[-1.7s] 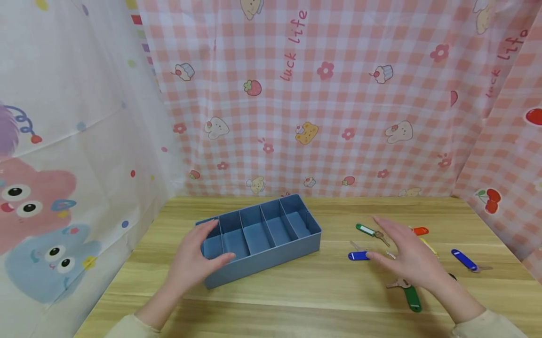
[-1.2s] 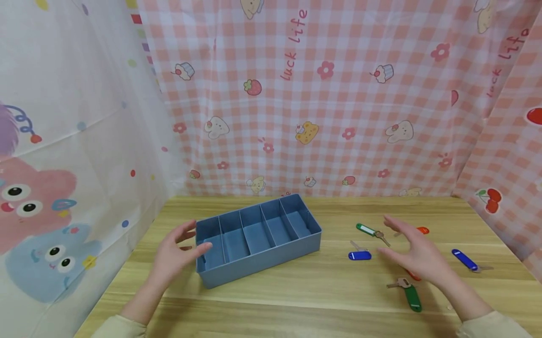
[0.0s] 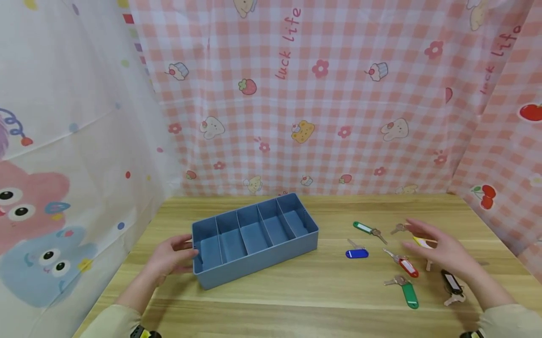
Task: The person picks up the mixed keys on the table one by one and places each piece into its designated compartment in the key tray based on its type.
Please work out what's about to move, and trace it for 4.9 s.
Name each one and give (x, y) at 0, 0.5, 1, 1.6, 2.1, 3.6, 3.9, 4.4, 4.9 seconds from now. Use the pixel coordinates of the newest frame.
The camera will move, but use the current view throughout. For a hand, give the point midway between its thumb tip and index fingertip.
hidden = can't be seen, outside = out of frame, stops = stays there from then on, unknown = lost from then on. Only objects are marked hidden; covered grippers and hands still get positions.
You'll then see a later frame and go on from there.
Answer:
blue five-compartment tray: (256, 241) (261, 243) (269, 245) (276, 249) (281, 251) (287, 253) stops
left hand: (198, 240) (203, 238) (210, 236) (218, 237) (222, 237) (227, 236) stops
right hand: (398, 228) (411, 228) (425, 229) (437, 231) (446, 237) (454, 260) (457, 261) (451, 255) (442, 245)

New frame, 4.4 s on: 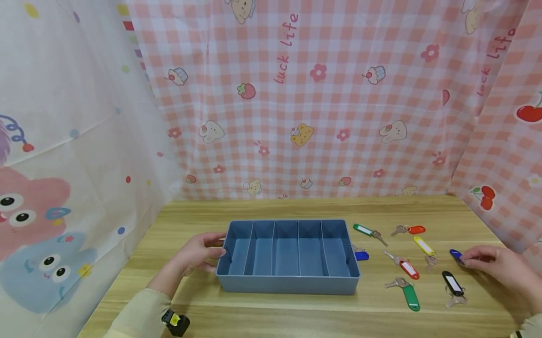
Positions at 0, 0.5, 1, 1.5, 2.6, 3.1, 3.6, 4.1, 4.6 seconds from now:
key with blue tag: (459, 257) (454, 256) (433, 249) (403, 236) (305, 229) (276, 234) (259, 239) (245, 237) (243, 236)
right hand: (451, 256) (442, 247) (424, 236) (397, 222) (300, 216) (271, 222) (254, 226) (241, 222) (240, 218)

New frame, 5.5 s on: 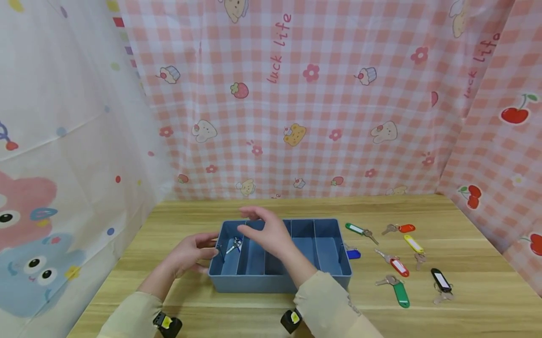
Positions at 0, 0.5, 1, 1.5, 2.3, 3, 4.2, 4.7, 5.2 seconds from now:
right hand: (239, 216) (255, 215) (282, 218) (321, 218) (347, 226) (350, 239) (351, 248) (352, 244) (355, 235)

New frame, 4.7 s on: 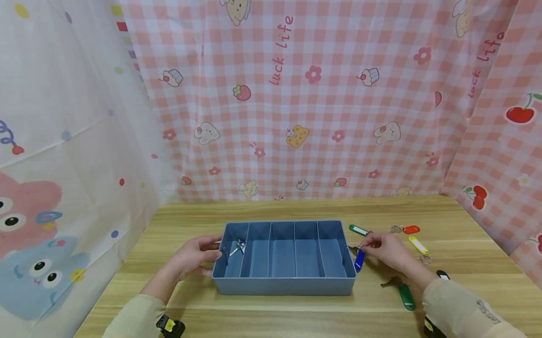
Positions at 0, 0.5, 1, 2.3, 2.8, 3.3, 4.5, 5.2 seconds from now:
key with blue tag: (359, 258) (363, 249) (365, 241) (346, 216) (324, 219) (306, 226) (260, 238) (238, 247)
right hand: (356, 245) (359, 237) (361, 227) (344, 207) (323, 210) (304, 214) (259, 226) (237, 234)

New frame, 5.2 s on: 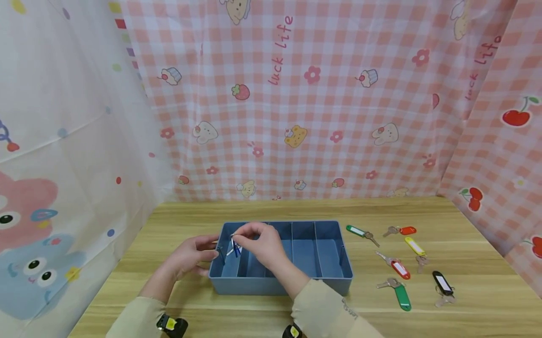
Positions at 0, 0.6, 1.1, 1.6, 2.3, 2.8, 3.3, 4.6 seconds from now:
key with blue tag: (235, 247) (230, 267) stops
right hand: (235, 234) (232, 232) (232, 232) (239, 233) (273, 232) (300, 233) (325, 236) (378, 256)

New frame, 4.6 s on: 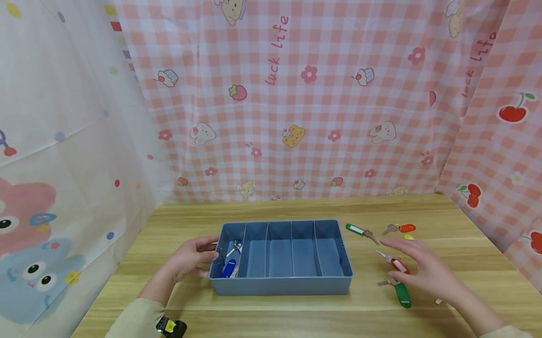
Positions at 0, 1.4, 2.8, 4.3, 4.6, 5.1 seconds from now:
key with green tag: (401, 292) (401, 292) (399, 274) (356, 227) (342, 222) (315, 221)
right hand: (377, 254) (390, 277) (391, 257) (352, 214) (339, 209) (311, 208)

